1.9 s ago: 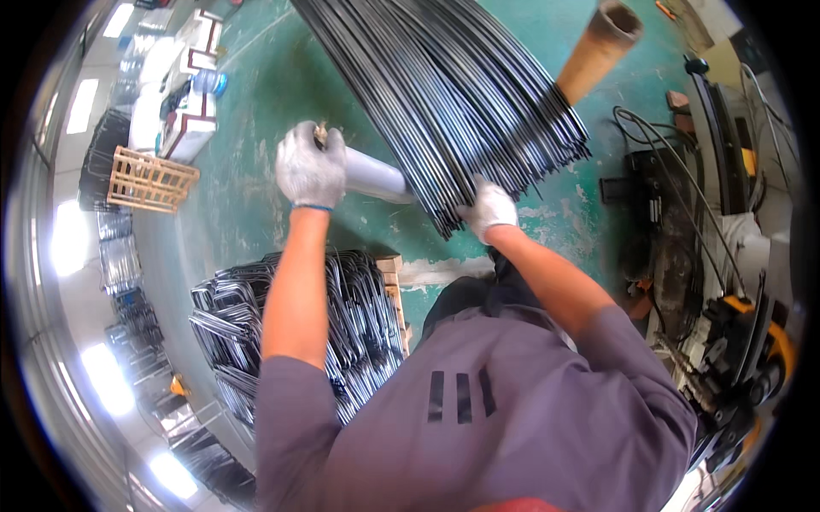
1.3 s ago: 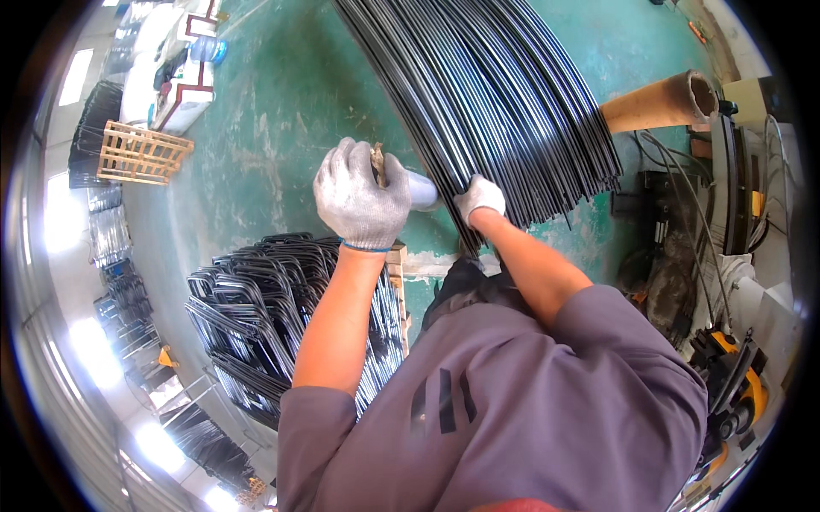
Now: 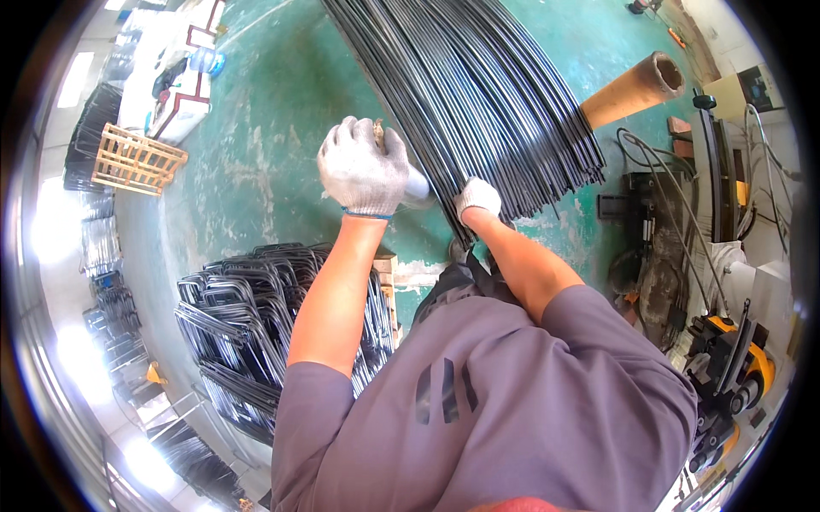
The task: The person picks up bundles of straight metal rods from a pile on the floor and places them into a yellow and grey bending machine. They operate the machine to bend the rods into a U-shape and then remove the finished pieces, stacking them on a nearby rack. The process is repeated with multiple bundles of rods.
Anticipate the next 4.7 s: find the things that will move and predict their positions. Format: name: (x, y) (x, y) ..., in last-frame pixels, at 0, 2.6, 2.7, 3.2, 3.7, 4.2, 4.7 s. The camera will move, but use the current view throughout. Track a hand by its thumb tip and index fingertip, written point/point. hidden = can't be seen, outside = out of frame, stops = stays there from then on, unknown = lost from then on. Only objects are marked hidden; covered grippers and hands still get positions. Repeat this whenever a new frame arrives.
bundle of black metal rods: (407, 87) (673, 319) (687, 319) (698, 330) (700, 317) (696, 322) (707, 340)
left hand: (383, 131)/(373, 126) (773, 226)/(773, 229) (768, 216)/(768, 221) (768, 201)/(769, 212) (758, 225)/(757, 234) (761, 218)/(761, 228) (762, 234)/(762, 241)
right hand: (459, 196)/(469, 193) (665, 448)/(668, 442) (688, 429)/(691, 425) (712, 412)/(708, 409) (718, 401)/(716, 395) (705, 409)/(703, 401) (679, 403)/(675, 391)

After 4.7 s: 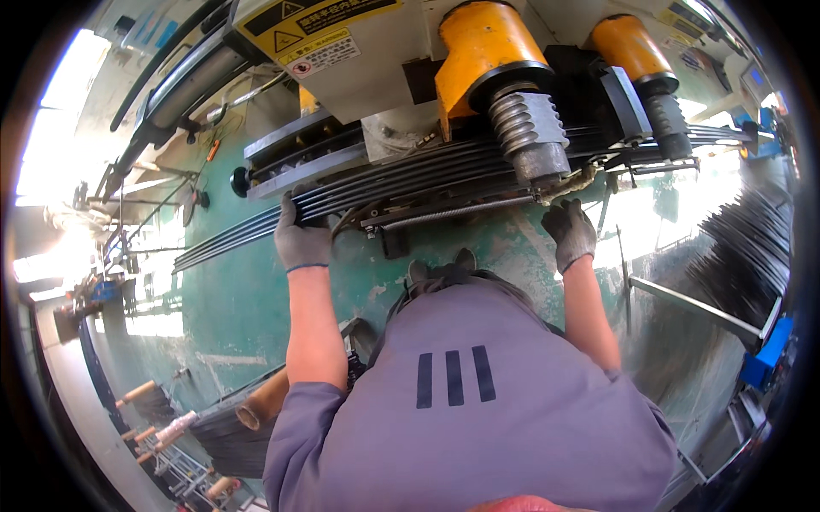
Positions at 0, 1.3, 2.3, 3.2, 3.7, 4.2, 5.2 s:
bundle of black metal rods: (480, 160) (421, 175) (556, 193) (534, 121) (529, 116) (531, 115) (510, 114)
left hand: (285, 201)/(293, 188) (182, 260)/(187, 251) (360, 233)/(373, 227) (320, 203)/(335, 189) (267, 211)/(285, 185) (157, 137)/(162, 121) unknown
right hand: (575, 199)/(560, 200) (522, 288)/(521, 287) (558, 213)/(558, 219) (614, 172)/(613, 165) (628, 135)/(616, 126) (622, 126)/(609, 119) (608, 107)/(611, 95)

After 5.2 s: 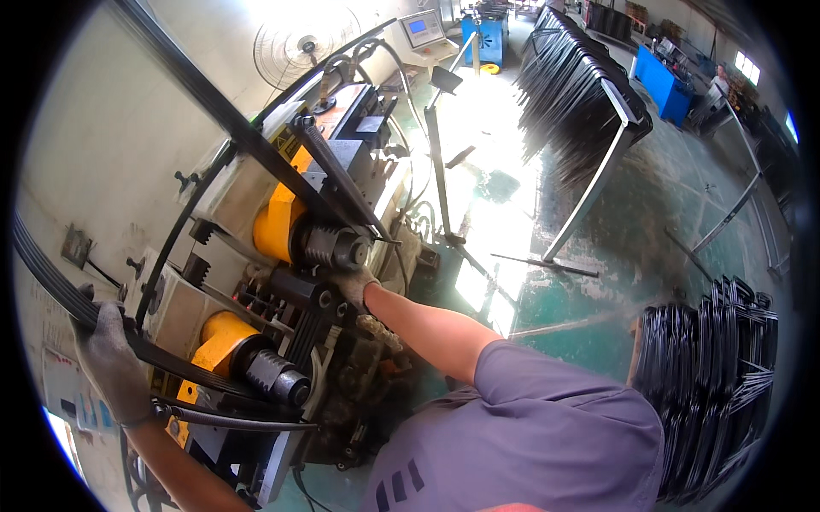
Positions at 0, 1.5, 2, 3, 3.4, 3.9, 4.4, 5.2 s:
bundle of black metal rods: (307, 335) (308, 334) (318, 344) (315, 351) (415, 333) (623, 202) (600, 115) hidden
left hand: (104, 305)/(95, 287) (95, 331)/(102, 322) (117, 347)/(108, 326) (109, 362)/(113, 356) (176, 468)/(166, 457) (521, 315)/(517, 302) (564, 216)/(557, 214) (586, 484)/(577, 488)
right hand: (321, 276)/(320, 260) (325, 281)/(317, 269) (331, 285)/(327, 281) (329, 292)/(325, 285) (419, 281)/(417, 277) (636, 136)/(636, 140) (620, 97)/(621, 97) (563, 260)/(563, 258)

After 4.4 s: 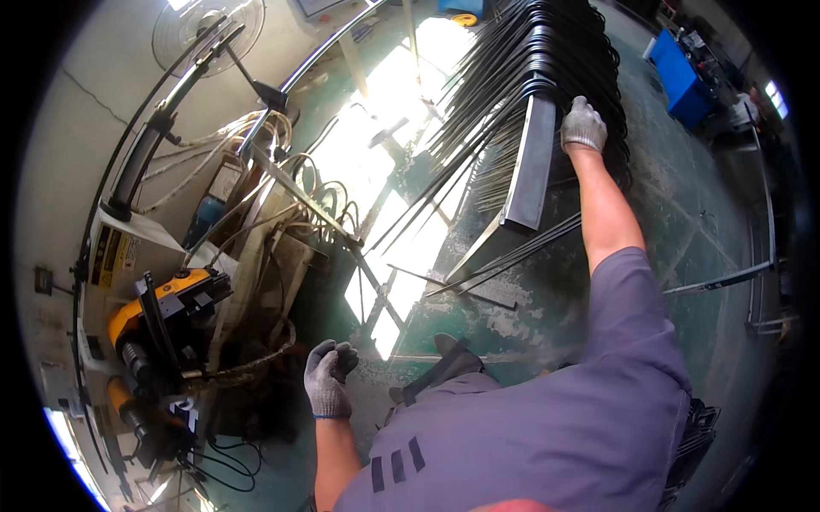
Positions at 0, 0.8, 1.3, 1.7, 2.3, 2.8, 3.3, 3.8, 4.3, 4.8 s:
bundle of black metal rods: hidden hidden hidden hidden outside outside outside outside outside (184, 467)
left hand: (334, 357)/(334, 345) outside outside outside outside outside outside outside outside (180, 511)/(177, 505)
right hand: (575, 108)/(578, 107) (418, 331)/(423, 326) (318, 503)/(308, 496) outside outside outside (321, 507)/(320, 502) (303, 446)/(303, 446) (239, 432)/(239, 429) (183, 394)/(186, 389)

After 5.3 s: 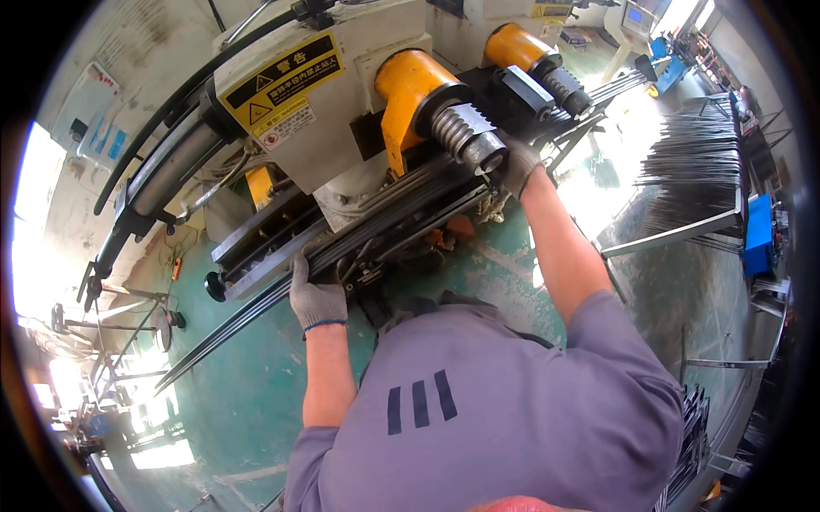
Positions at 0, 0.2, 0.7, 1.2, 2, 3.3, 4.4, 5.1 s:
bundle of black metal rods: (429, 183) (428, 182) (428, 184) (430, 188) (415, 189) (474, 192) (474, 192) (486, 130)
left hand: (299, 254)/(310, 242) (303, 245)/(315, 233) (254, 281)/(262, 269) (265, 276)/(274, 259) (223, 317)/(230, 295) (208, 373)/(218, 355) (344, 279)/(360, 273) (283, 277)/(292, 255)
right hand: (497, 132)/(487, 132) (487, 134)/(478, 134) (501, 131)/(492, 142) (539, 191)/(520, 202) (525, 249)/(524, 244) (494, 261)/(498, 269) (544, 210)/(541, 215) (543, 126)/(532, 121)

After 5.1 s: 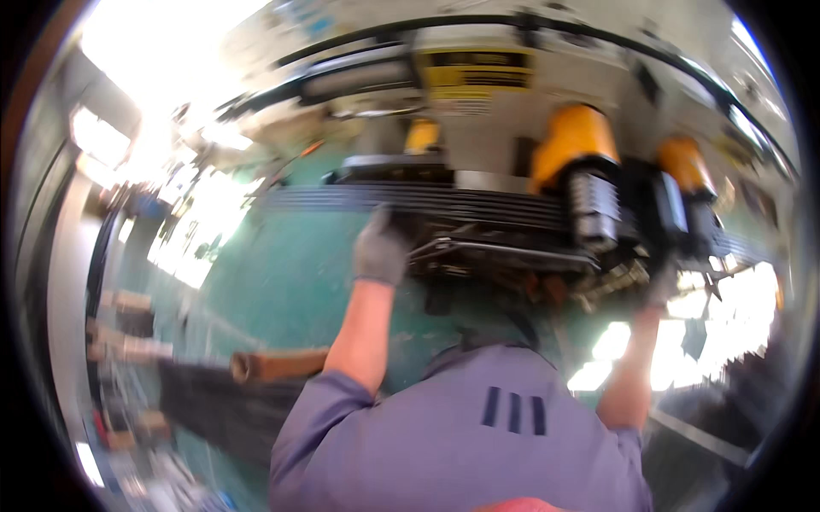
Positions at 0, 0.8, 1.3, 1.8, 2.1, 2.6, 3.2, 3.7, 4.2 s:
bundle of black metal rods: (621, 220) (638, 221) (604, 218) (613, 219) (608, 219) (607, 219) (596, 225) (585, 227) (587, 224)
left hand: (384, 211)/(402, 201) (511, 37)/(498, 41) (669, 71)/(665, 70) (716, 20)/(698, 10) (696, 3)/outside (701, 3)/(692, 1) (612, 26)/(593, 28) (592, 18)/(575, 8) (600, 17)/(575, 23)
right hand: (666, 249)/(662, 238) (666, 225)/(661, 227) (666, 218)/(658, 217) (669, 220)/(667, 211) (668, 222)/(669, 211) (667, 217)/(669, 213) (654, 226)/(652, 219) stops

